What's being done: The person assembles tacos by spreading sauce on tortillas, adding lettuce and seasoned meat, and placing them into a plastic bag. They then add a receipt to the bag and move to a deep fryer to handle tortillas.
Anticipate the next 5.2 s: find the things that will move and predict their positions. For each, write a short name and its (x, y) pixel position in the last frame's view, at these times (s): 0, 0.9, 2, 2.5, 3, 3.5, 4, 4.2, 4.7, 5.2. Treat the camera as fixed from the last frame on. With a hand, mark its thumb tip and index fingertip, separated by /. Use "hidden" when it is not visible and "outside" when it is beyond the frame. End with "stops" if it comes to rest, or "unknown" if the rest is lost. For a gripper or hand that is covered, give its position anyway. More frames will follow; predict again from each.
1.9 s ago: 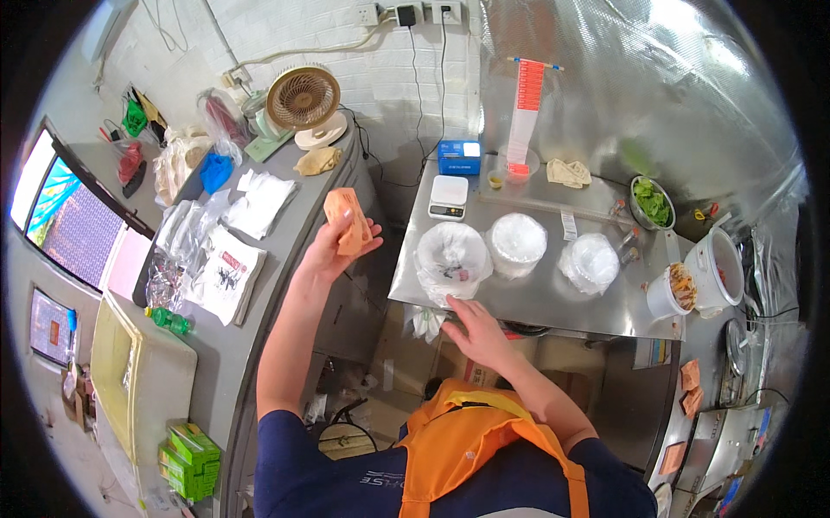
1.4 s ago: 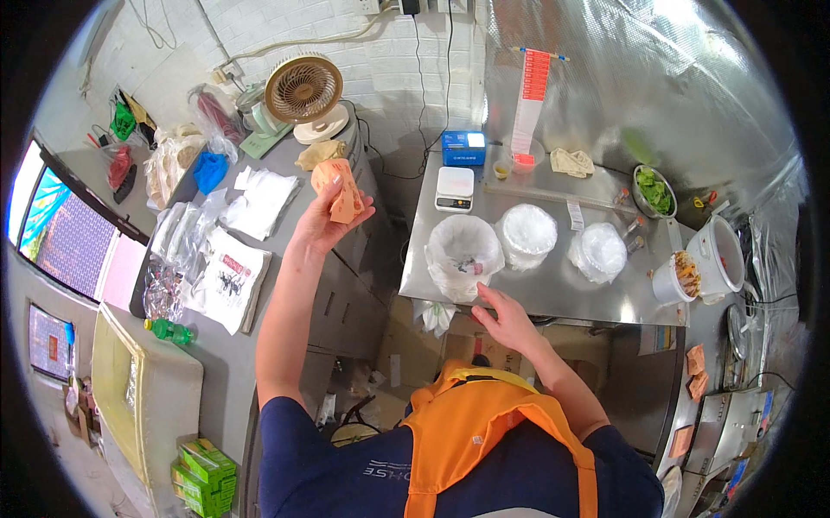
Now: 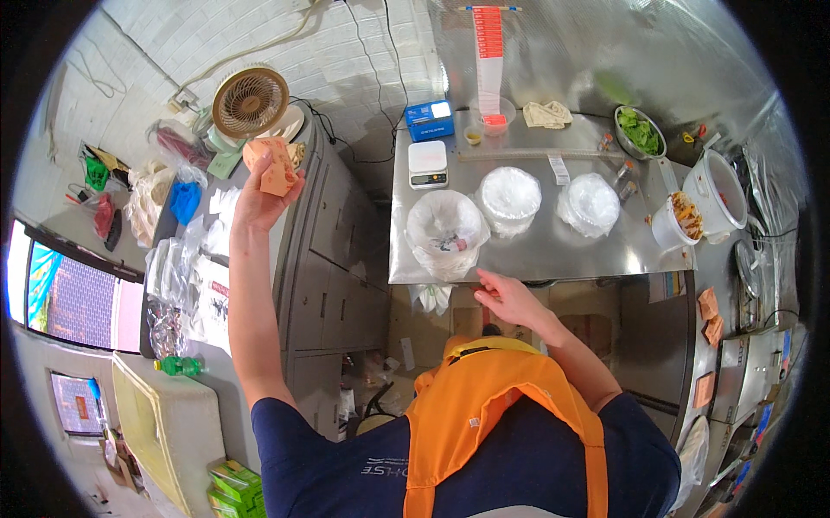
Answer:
flatbread in orange paper sleeve: (270, 164) (259, 151) (250, 159) (368, 199) (631, 235) (662, 224) (658, 233) (664, 217) (672, 210) (676, 208)
orange-handled sauce brush: hidden hidden hidden hidden hidden (664, 212) (657, 217) (666, 219) (716, 212) (701, 202)
left hand: (264, 153)/(279, 152) (246, 140)/(265, 133) (228, 149)/(253, 136) (357, 194)/(365, 172) (645, 263)/(626, 219) (678, 251)/(658, 213) (672, 253)/(651, 219) (684, 240)/(660, 207) (679, 229)/(666, 192) (679, 227)/(672, 185)
right hand: (478, 296)/(479, 272) (489, 301)/(492, 278) (565, 397)/(563, 402) (635, 333)/(633, 333) (673, 215)/(671, 219) (666, 209)/(671, 218) (659, 212)/(662, 220) (670, 209)/(668, 218) (732, 207)/(727, 210) (712, 194)/(712, 203)

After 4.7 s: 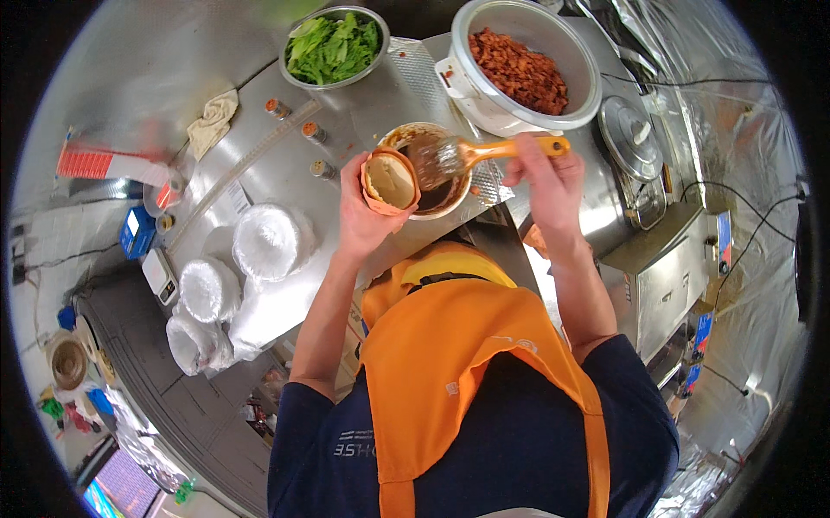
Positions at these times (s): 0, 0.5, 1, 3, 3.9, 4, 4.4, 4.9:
flatbread in orange paper sleeve: (389, 181) (389, 181) (362, 194) (354, 201) (356, 204) (345, 214) (343, 194) (345, 160)
orange-handled sauce brush: (486, 152) (431, 166) (430, 144) (440, 161) stops
metal tongs: (632, 201) (632, 201) (632, 201) (625, 202) (368, 58) (364, 66) (377, 53) (359, 54)
left hand: (413, 207)/(367, 157) (413, 203)/(365, 149) (397, 219)/(348, 167) (389, 233)/(358, 184) (399, 231)/(361, 191) (389, 236)/(352, 201) (385, 215)/(342, 179) (383, 173)/(323, 146)
right hand: (524, 139)/(510, 144) (423, 163)/(440, 174) (425, 135)/(441, 141) (631, 207)/(623, 217) (365, 61)/(372, 77) (367, 75)/(376, 90) (384, 72)/(397, 87) (383, 75)/(390, 88)

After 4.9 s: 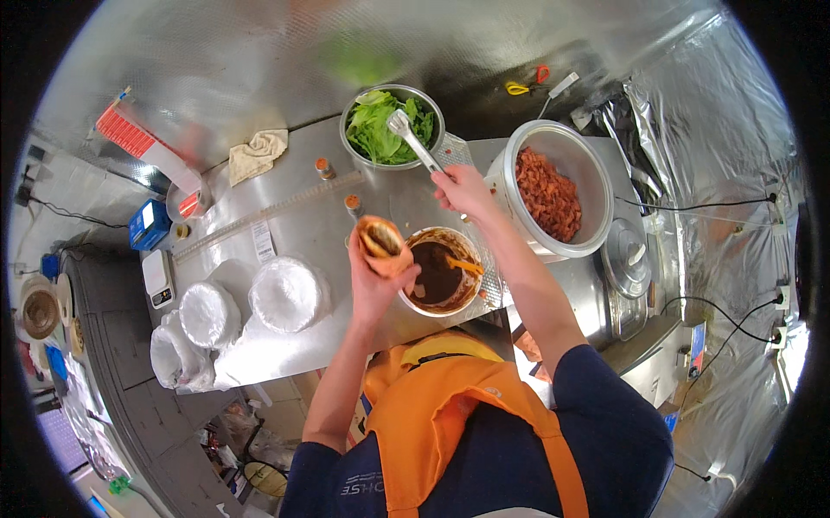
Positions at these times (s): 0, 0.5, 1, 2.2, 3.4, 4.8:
flatbread in orange paper sleeve: (384, 245) (408, 188) (466, 219) (544, 187) (502, 211) (507, 198)
metal tongs: (419, 148) (467, 211) (537, 206) (581, 204) (524, 189) (554, 210)
left hand: (416, 266)/(366, 225) (443, 208)/(388, 160) (482, 243)/(461, 191) (557, 216)/(533, 159) (525, 241)/(485, 177) (519, 220)/(502, 166)
right hand: (434, 173)/(435, 186) (503, 266)/(503, 259) (567, 232)/(578, 231) (615, 260)/(616, 255) (545, 213)/(553, 214) (599, 258)/(602, 254)

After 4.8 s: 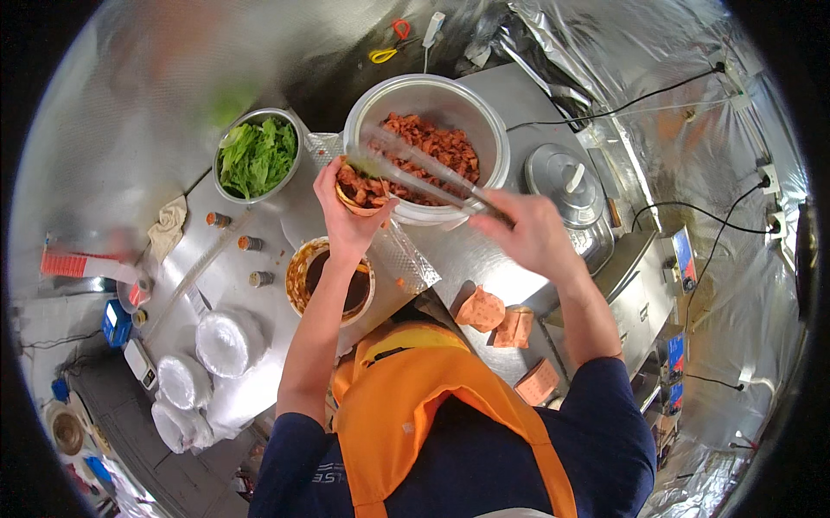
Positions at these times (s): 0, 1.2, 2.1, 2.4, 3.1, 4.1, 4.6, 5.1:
flatbread in orange paper sleeve: (361, 186) (337, 206) (174, 344) (141, 366) (133, 408) stops
metal tongs: (428, 175) (407, 213) (173, 359) (144, 370) (134, 369) (132, 366) (139, 371) (136, 377)
left hand: (391, 201)/(336, 159) (370, 217)/(293, 179) (199, 343)/(154, 339) (158, 369)/(127, 361) (145, 405)/(124, 404) (144, 407)/(122, 409) (145, 409)/(124, 408) (145, 403)/(122, 401)
right hand: (476, 218)/(487, 208) (458, 252)/(464, 248) (215, 359)/(187, 347) (169, 379)/(157, 367) (148, 378)/(151, 369) (148, 387)/(147, 373) (157, 395)/(154, 381) (154, 400)/(151, 384)

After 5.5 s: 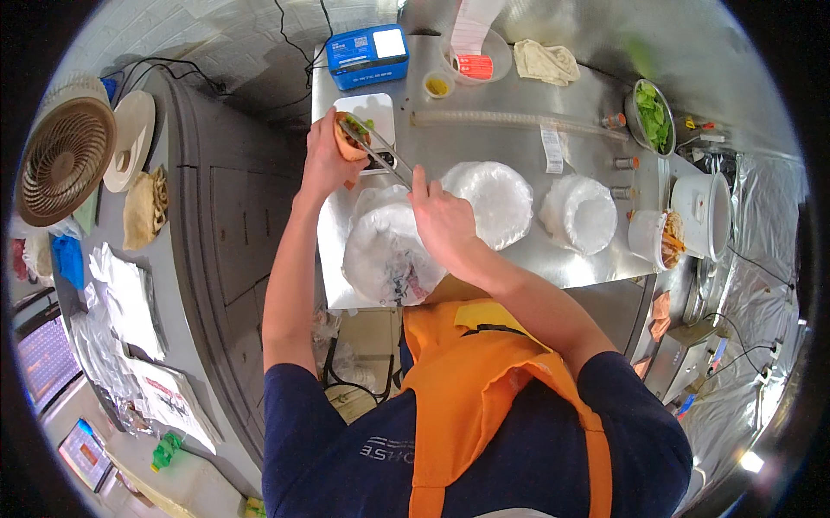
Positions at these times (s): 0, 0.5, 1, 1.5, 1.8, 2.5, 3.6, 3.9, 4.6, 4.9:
flatbread in orange paper sleeve: (351, 136) (362, 120) (349, 121) (360, 121) (367, 121) (583, 204) (613, 218) stops
flatbread in orange paper sleeve: (660, 307) (660, 307) (660, 307) (660, 307) (660, 307) (660, 307) (652, 302) (664, 306) (651, 247) (647, 235)
metal tongs: (383, 155) (396, 144) (410, 134) (392, 146) (404, 149) (614, 229) (724, 239) (723, 232) (721, 208) (710, 225)
left hand: (365, 160)/(333, 106) (374, 152)/(353, 87) (349, 149)/(314, 87) (358, 153)/(347, 89) (376, 148)/(350, 87) (578, 229)/(581, 187) (644, 309)/(660, 305) (655, 312)/(670, 296) (656, 270)/(649, 223) (656, 256)/(642, 213)
right hand: (414, 199)/(421, 170) (408, 182)/(418, 161) (423, 177)/(436, 156) (414, 184)/(420, 159) (432, 199)/(439, 166) (617, 263)/(623, 246) (717, 260)/(715, 263) (718, 253)/(717, 253) (717, 227)/(715, 230) (681, 241)/(685, 238)

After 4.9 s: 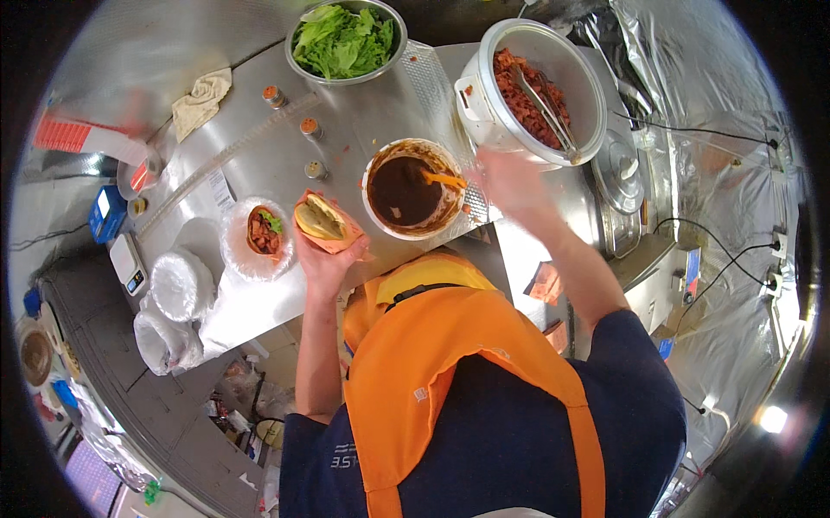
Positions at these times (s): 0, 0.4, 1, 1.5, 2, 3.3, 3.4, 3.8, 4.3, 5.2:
flatbread in orange paper sleeve: (326, 221) (337, 225) (355, 240) (379, 239) (382, 215) (364, 229) (364, 226) (393, 201) (351, 218) (357, 200)
orange-handled sauce brush: (442, 179) (433, 168) (412, 172) (396, 167) (484, 171) (405, 169) (434, 159) (441, 171) (423, 169) (423, 169)
metal tongs: (545, 110) (545, 110) (545, 110) (545, 110) (545, 110) (545, 110) (545, 110) (545, 110) (545, 110) (388, 75)
left hand: (366, 239)/(313, 195) (378, 242)/(322, 201) (390, 260)/(342, 214) (406, 264)/(368, 211) (413, 241)/(360, 184) (398, 252)/(348, 201) (398, 247)/(345, 197) (405, 224)/(371, 168) (383, 234)/(325, 184) (397, 224)/(325, 170)
right hand: (479, 168)/(495, 158) (438, 193)/(439, 178) (403, 183)/(415, 174) (385, 173)/(396, 180) (499, 165)/(481, 166) (396, 167)/(406, 176) (431, 153)/(427, 162) (437, 175)/(431, 184) (487, 137)/(491, 131) (393, 86)/(401, 100)

